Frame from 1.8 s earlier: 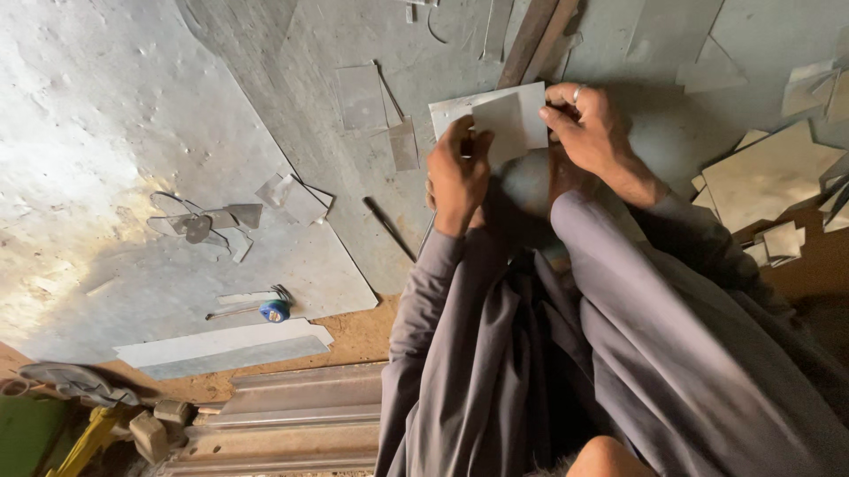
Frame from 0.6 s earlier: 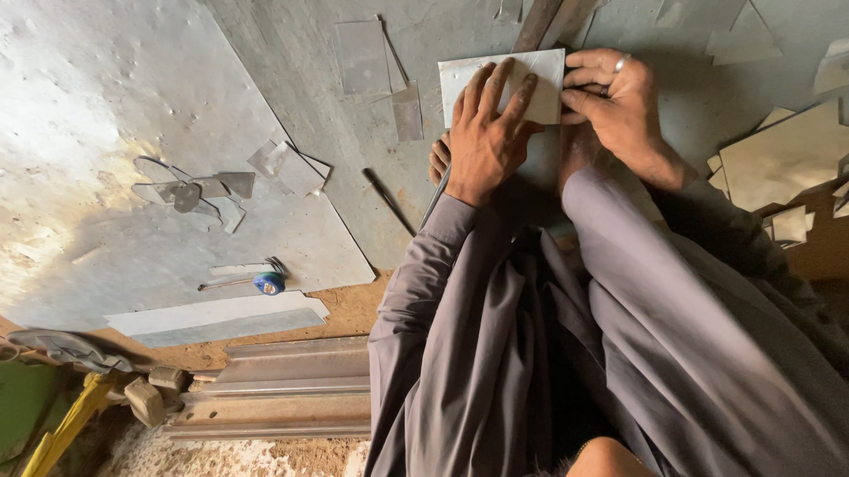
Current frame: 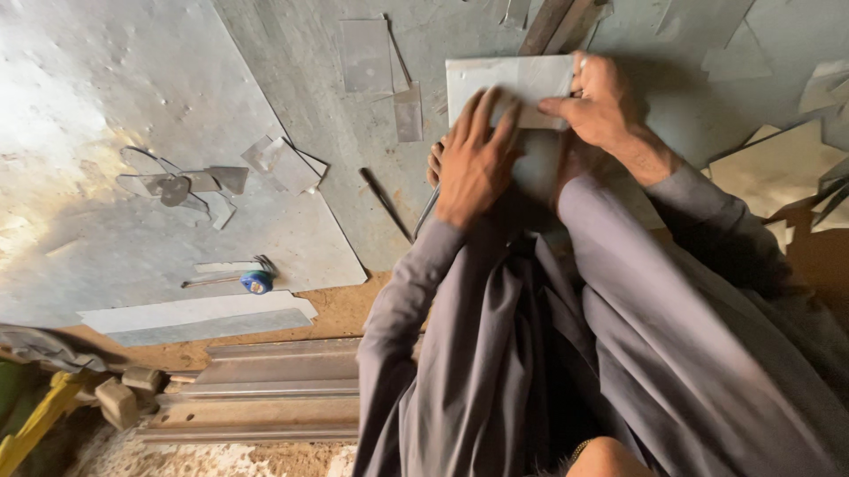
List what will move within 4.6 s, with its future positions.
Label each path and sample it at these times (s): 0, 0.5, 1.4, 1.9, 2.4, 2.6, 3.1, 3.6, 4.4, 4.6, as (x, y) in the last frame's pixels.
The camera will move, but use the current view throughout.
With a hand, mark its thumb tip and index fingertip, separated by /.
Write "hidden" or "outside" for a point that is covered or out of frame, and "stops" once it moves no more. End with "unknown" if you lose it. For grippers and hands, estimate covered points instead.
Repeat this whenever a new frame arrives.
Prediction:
large metal shears: (541, 40) (485, 103) (494, 111) (491, 109) (497, 110) (493, 109) (511, 75) stops
square metal template: (544, 93) outside (582, 44) (576, 48) (578, 50) (570, 52) (475, 134) (326, 94) (467, 114) (489, 113)
rectangular metal sheet: (509, 93) outside (518, 32) (507, 41) (508, 33) (467, 7) (467, 7) (467, 7) (535, 42) (533, 105)
left hand: (515, 154)/(510, 111) (419, 257)/(422, 243) (441, 256)/(447, 232) (451, 247)/(420, 217) (446, 226)/(419, 234) (446, 228)/(420, 234) (452, 170)/(432, 169) (317, 99)/(314, 95) (458, 124)/(452, 112) (478, 124)/(470, 104)
right hand: (549, 105)/(580, 91) outside (564, 60)/(581, 38) (559, 65)/(575, 45) (563, 63)/(590, 41) (562, 66)/(582, 53) (489, 149)/(484, 129) (489, 35)/outside (569, 48)/(577, 37) (543, 84)/(558, 63)

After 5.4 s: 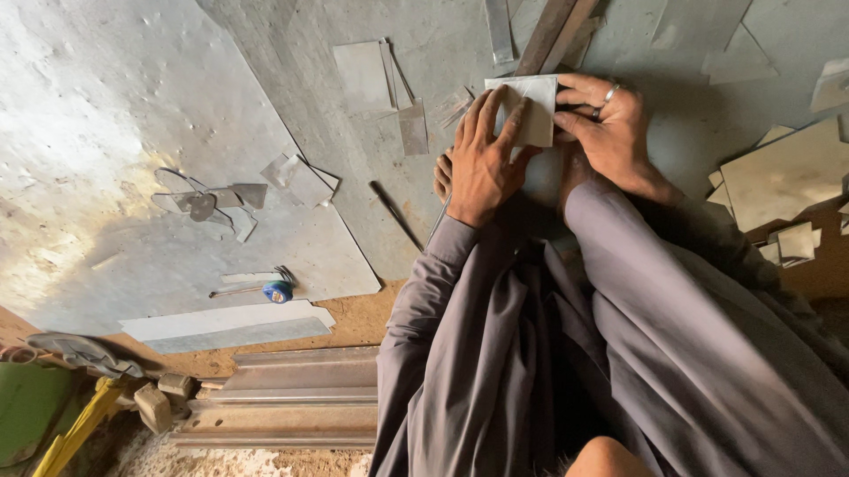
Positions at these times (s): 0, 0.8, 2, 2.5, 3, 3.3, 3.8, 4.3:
large metal shears: (533, 64) (533, 64) (494, 107) (505, 111) (508, 114) (504, 112) (508, 103) (511, 93)
square metal template: (524, 113) (529, 110) outside (594, 40) (599, 50) (592, 52) (587, 46) (617, 43)
rectangular metal sheet: (517, 110) (520, 111) outside (581, 35) (587, 46) (579, 48) (577, 45) (615, 43)
left hand: (534, 150)/(526, 99) (538, 149)/(536, 104) (432, 251)/(432, 237) (449, 246)/(448, 229) (452, 262)/(457, 246) (457, 248)/(434, 215) (453, 226)/(431, 229) (466, 219)/(431, 220)
right hand: (558, 114)/(557, 78) (564, 113)/(560, 77) outside (580, 57)/(605, 42) (576, 67)/(603, 51) (569, 68)/(599, 58) (567, 64)/(597, 56) (599, 64)/(620, 60)

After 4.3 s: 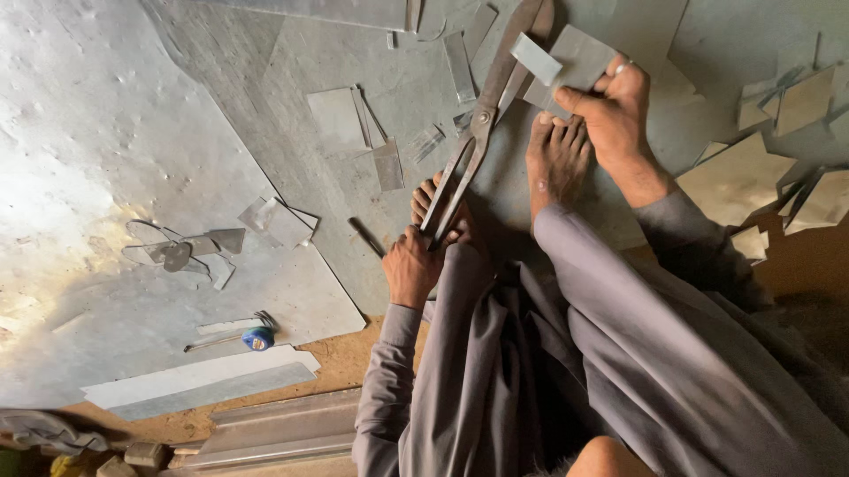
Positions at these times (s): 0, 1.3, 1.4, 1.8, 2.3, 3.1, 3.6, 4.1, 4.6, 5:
large metal shears: (483, 119) (505, 89) (505, 89) (505, 89) (505, 89) (505, 89) (481, 134) stops
square metal template: (573, 72) (346, 160) (359, 170) (487, 134) (496, 129) (500, 127) (559, 87) (557, 74) (556, 63) (552, 68)
rectangular metal sheet: (570, 72) (341, 110) stops
rectangular metal sheet: hidden hidden (658, 24) (472, 127) (474, 131) (473, 129) (515, 84) (508, 68) (503, 54) (501, 55)
left hand: (449, 239)/(416, 242) (335, 169)/(336, 175) (352, 177)/(351, 178) (475, 143)/(463, 130) (503, 162)/(494, 118) (503, 160)/(497, 120) (451, 226)/(442, 187) (427, 271)/(431, 248) (441, 263)/(442, 244) (450, 252)/(422, 241)

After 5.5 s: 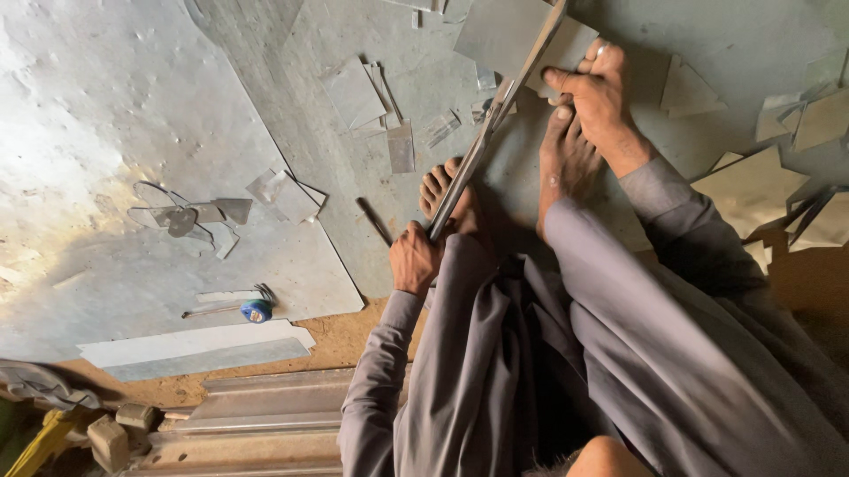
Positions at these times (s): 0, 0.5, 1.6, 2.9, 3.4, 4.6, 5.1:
large metal shears: (496, 111) (490, 88) (498, 66) stops
square metal template: (564, 57) (580, 74) (549, 119) (543, 158) (536, 184) (523, 203) (545, 160)
rectangular metal sheet: (354, 94) (354, 94) (341, 113) hidden hidden hidden hidden
rectangular metal sheet: (517, 37) (482, 8) stops
left hand: (443, 231)/(419, 239) (438, 214)/(405, 216) (343, 119)/(338, 132) (535, 213)/(514, 136) (531, 223)/(529, 141) (531, 233)/(535, 153) (535, 183)/(538, 161)
right hand: (552, 74)/(583, 63) (575, 93)/(607, 95) (546, 137)/(571, 140) (520, 167)/(515, 146) (506, 187)/(549, 130) (519, 209)/(503, 166) (556, 152)/(545, 142)

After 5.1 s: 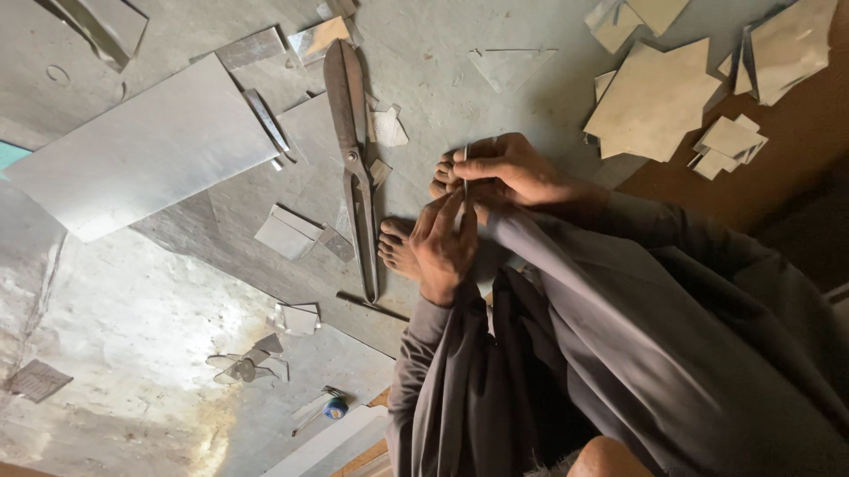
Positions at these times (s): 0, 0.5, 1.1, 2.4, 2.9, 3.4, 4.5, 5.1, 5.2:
large metal shears: (354, 158) (354, 158) (354, 158) (350, 154) (352, 199) (370, 244) (355, 251) stops
square metal template: (466, 179) (466, 178) (478, 116) hidden hidden hidden hidden hidden hidden
small irregular metal pattern piece: (389, 127) (389, 127) (389, 127) (389, 127) (389, 127) (389, 127) (359, 134) (360, 160) (361, 165)
small gray metal offcut: (338, 245) (338, 245) (338, 245) (338, 245) (338, 245) hidden (320, 197) (396, 161) (391, 164)
left hand: (471, 200)/(460, 183) (450, 199)/(443, 182) (440, 188)/(428, 173) (373, 205)/(341, 200) (383, 245)/(358, 245) (403, 275)/(384, 284) (325, 221)/(315, 211) (379, 195)/(356, 178) (386, 199)/(362, 180)
right hand: (467, 170)/(456, 165) (480, 157)/(483, 154) (489, 115)/(489, 112) (451, 175)/(431, 169) (452, 173)/(433, 162) (537, 85)/(553, 44) (419, 114)/(413, 72) (425, 127)/(414, 126) (410, 151)/(396, 152)

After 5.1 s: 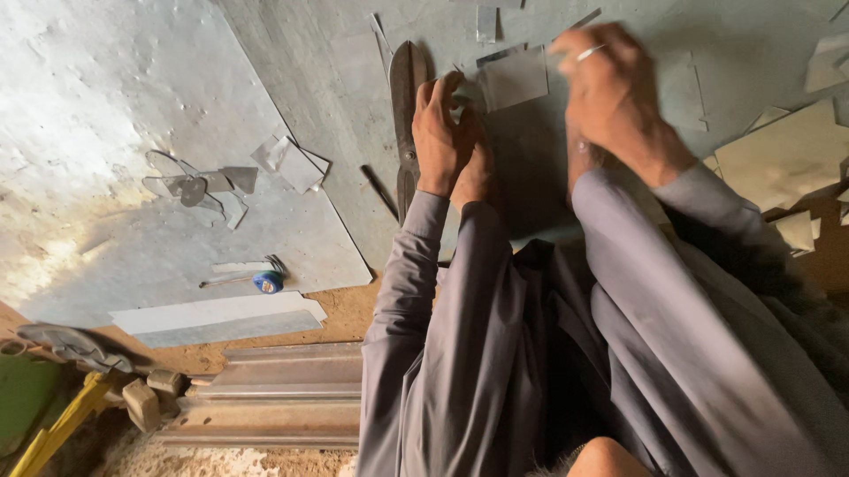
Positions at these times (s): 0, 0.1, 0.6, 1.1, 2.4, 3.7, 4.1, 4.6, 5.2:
small irregular metal pattern piece: (543, 47) (540, 52) (522, 76) (518, 80) (514, 93) hidden (528, 76) (564, 73) (535, 78)
small gray metal offcut: (513, 80) (505, 80) (505, 69) (501, 74) hidden hidden hidden (521, 61) hidden
left hand: (469, 106)/(460, 71) (473, 115)/(465, 78) (513, 102)/(494, 70) (504, 107)/(492, 74) (510, 107)/(490, 74) (511, 117)/(498, 80) (463, 135)/(447, 98) (438, 161)/(431, 156) (387, 172)/(378, 170)
right hand: (574, 62)/(567, 52) (534, 78)/(524, 69) (548, 109)/(548, 66) (540, 105)/(548, 63) (540, 112)/(554, 95) (535, 126)/(533, 97) (517, 119)/(520, 97) (508, 120)/(514, 90) (510, 123)/(511, 87)

